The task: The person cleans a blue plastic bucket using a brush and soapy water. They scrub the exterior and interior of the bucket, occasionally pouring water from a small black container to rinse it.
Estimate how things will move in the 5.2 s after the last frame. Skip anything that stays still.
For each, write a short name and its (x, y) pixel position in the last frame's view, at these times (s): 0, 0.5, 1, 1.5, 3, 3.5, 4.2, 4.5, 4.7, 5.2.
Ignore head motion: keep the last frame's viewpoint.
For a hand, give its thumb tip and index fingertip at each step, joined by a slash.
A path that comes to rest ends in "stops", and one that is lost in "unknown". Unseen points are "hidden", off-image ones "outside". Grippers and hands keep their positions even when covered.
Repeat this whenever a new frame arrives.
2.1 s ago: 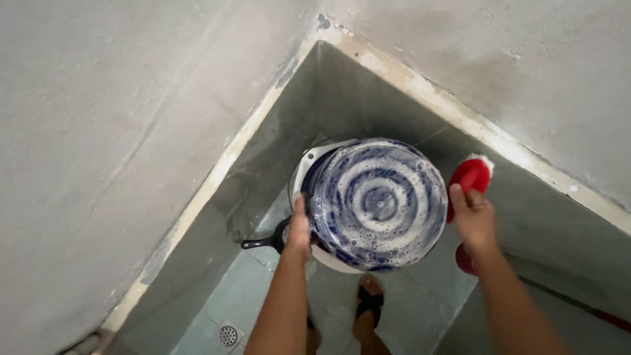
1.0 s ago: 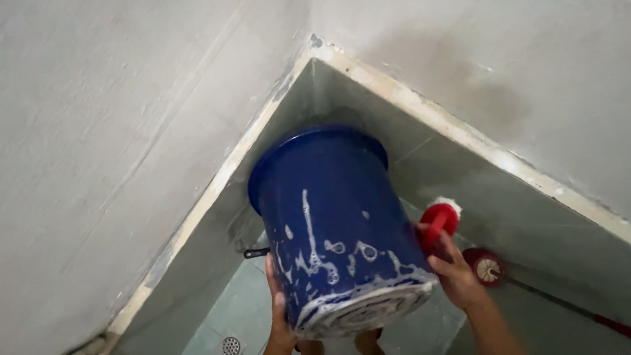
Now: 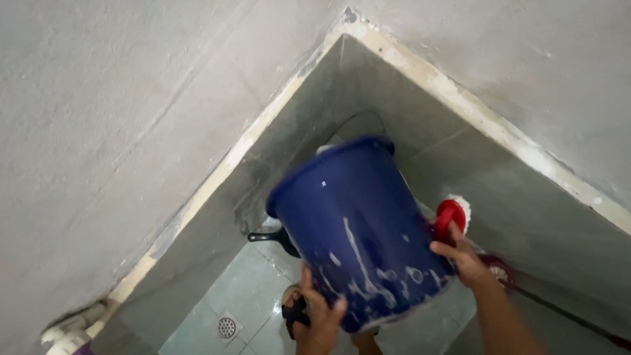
blue plastic bucket: (361, 234) (381, 247) (393, 241) (358, 211) (352, 221) (351, 224) (345, 231) (356, 230) (369, 236) (364, 241)
red scrub brush with white bristles: (452, 219) (460, 218) (468, 207) (453, 167) (471, 212) (307, 198) (355, 147) (318, 192) (345, 166) (390, 128)
left hand: (341, 297)/(304, 266) (376, 306)/(322, 262) (364, 219)/(341, 203) (385, 246)/(363, 236) (298, 239)/(290, 219) (305, 236)/(293, 216) (309, 238)/(293, 213) (312, 234)/(302, 213) (309, 244)/(297, 220) (292, 249)/(281, 229)
right hand: (433, 245)/(433, 220) (430, 244)/(448, 217) (444, 222)/(453, 203) (418, 177)/(434, 171) (449, 218)/(457, 223) (288, 221)/(324, 196) (334, 156)/(369, 151) (302, 217)/(327, 195) (328, 184)/(362, 169) (379, 168)/(389, 142)

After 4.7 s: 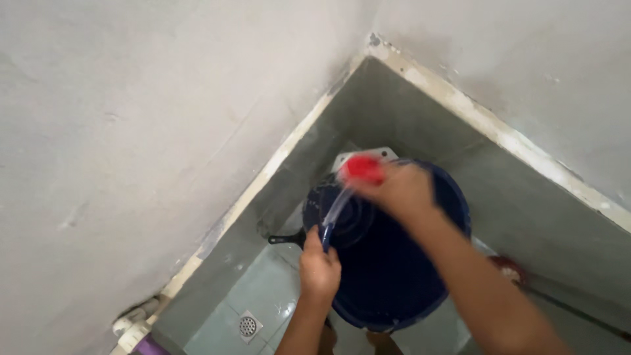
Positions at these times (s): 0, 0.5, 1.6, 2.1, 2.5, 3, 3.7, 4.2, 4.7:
blue plastic bucket: (386, 242) (381, 246) (379, 230) (376, 222) (381, 230) (388, 230) (398, 236) (415, 243) (415, 232)
red scrub brush with white bristles: (365, 172) (406, 138) (355, 168) (356, 154) (416, 144) (447, 151) (428, 169) (415, 165) (449, 158)
left hand: (328, 248)/(316, 225) (312, 253)/(301, 233) (336, 194)/(334, 183) (336, 193)/(331, 186) (338, 198)/(333, 193) (323, 197)/(316, 197) (359, 207)/(355, 203) (362, 201)/(356, 199) (366, 190)/(359, 186)
right hand: (349, 188)/(380, 175) (396, 175)/(406, 151) (341, 175)/(369, 155) (343, 162)/(372, 156) (396, 144)/(426, 151) (427, 146)/(458, 159) (409, 175)/(439, 171) (403, 173)/(433, 168) (432, 168)/(458, 162)

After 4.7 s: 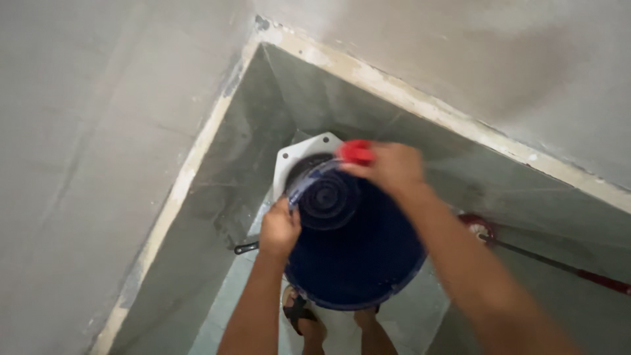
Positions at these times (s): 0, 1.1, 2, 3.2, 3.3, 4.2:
blue plastic bucket: (355, 233) (353, 223) (354, 221) (354, 217) stops
red scrub brush with white bristles: (358, 154) (418, 171) (435, 197) (403, 164) (401, 162) (410, 164)
left hand: (295, 206)/(288, 204) (292, 191)/(283, 192) (296, 187)/(287, 189) (296, 187)/(287, 185) (296, 187)/(288, 186) (295, 183)/(286, 180)
right hand: (343, 170)/(369, 154) (402, 178)/(428, 181) (417, 198)/(444, 206) (393, 178)/(415, 167) (393, 177)/(416, 165) (396, 174)/(419, 162)

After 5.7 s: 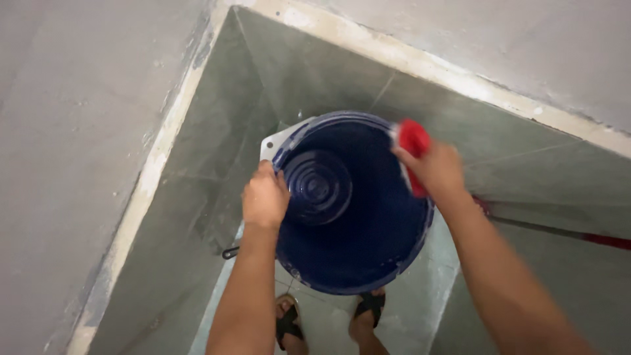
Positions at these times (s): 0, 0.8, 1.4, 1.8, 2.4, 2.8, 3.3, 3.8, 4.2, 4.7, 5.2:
blue plastic bucket: (352, 202) (358, 205) (361, 204) (348, 206) (344, 211) (346, 207) (350, 203) (349, 200) (344, 201) (346, 206) (340, 194)
red scrub brush with white bristles: (412, 153) (427, 259) (406, 266) (282, 264) (303, 290) (289, 270) (363, 285) (404, 261) (399, 264) (401, 195) (383, 163)
left hand: (281, 173)/(270, 172) (289, 177)/(279, 174) (284, 163)/(281, 170) (270, 165)/(273, 175) (270, 173)/(264, 178) (273, 171)/(261, 173) (280, 165)/(263, 166) (276, 163)/(259, 165) (273, 165)/(255, 170) (273, 186)/(256, 177) (254, 172)/(248, 184)
right hand: (393, 152)/(424, 153) (422, 242)/(433, 253) (391, 255)/(404, 249) (264, 287)/(294, 270) (293, 311)/(317, 299) (282, 295)/(304, 283) (369, 312)/(379, 294) (421, 285)/(414, 264) (417, 283)/(411, 264) (404, 214)/(412, 195) (382, 151)/(381, 168)

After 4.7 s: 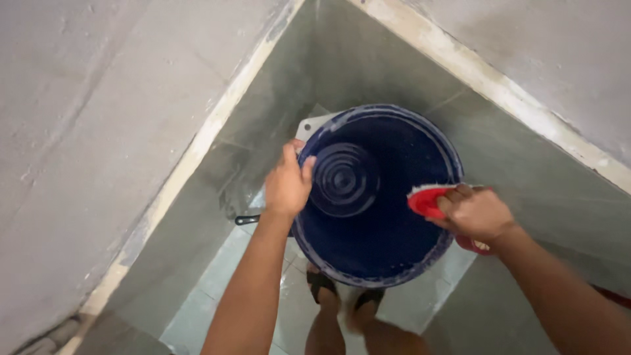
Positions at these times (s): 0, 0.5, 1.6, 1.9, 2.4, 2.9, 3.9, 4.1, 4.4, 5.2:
blue plastic bucket: (377, 195) (374, 182) (382, 173) (381, 174) (376, 176) (377, 175) (378, 173) (375, 172) (377, 177) (362, 188)
red scrub brush with white bristles: (434, 200) (425, 164) (314, 160) (328, 130) (324, 130) (324, 129) (354, 108) (308, 149) (321, 140) (315, 241)
left hand: (310, 156)/(296, 142) (296, 136)/(286, 147) (292, 127)/(287, 137) (290, 126)/(288, 138) (285, 129)/(282, 141) (284, 128)/(281, 139) (287, 125)/(283, 138) (284, 124)/(283, 138) (288, 132)/(286, 143) (264, 192)/(265, 183)
right hand: (432, 220)/(445, 204) (429, 151)/(421, 168) (313, 147)/(313, 156) (347, 109)/(337, 121) (347, 113)/(331, 119) (346, 109)/(332, 123) (378, 98)/(358, 103) (309, 132)/(307, 151) (335, 118)/(326, 134) (298, 222)/(305, 223)

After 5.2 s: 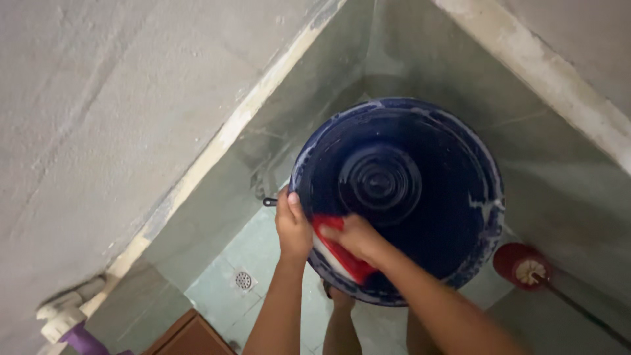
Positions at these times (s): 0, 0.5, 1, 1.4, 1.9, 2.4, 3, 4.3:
blue plastic bucket: (396, 201) (395, 204) (395, 196) (398, 193) (414, 231) (432, 226) (423, 200) (418, 207)
red scrub brush with white bristles: (340, 248) (356, 264) (397, 266) (350, 253) (449, 271) (443, 246) (377, 257) (430, 265)
left hand: (292, 195)/(294, 185) (296, 199)/(295, 193) (296, 194)/(292, 192) (300, 197)/(293, 194) (325, 254)/(315, 252) (368, 267)/(358, 265) (339, 231)/(343, 238) (329, 203)/(329, 216)
right hand: (324, 228)/(331, 228) (332, 250)/(352, 243) (364, 266)/(383, 248) (329, 233)/(340, 246) (420, 265)/(440, 254) (419, 236)/(437, 235) (361, 247)/(365, 252) (431, 281)/(443, 259)

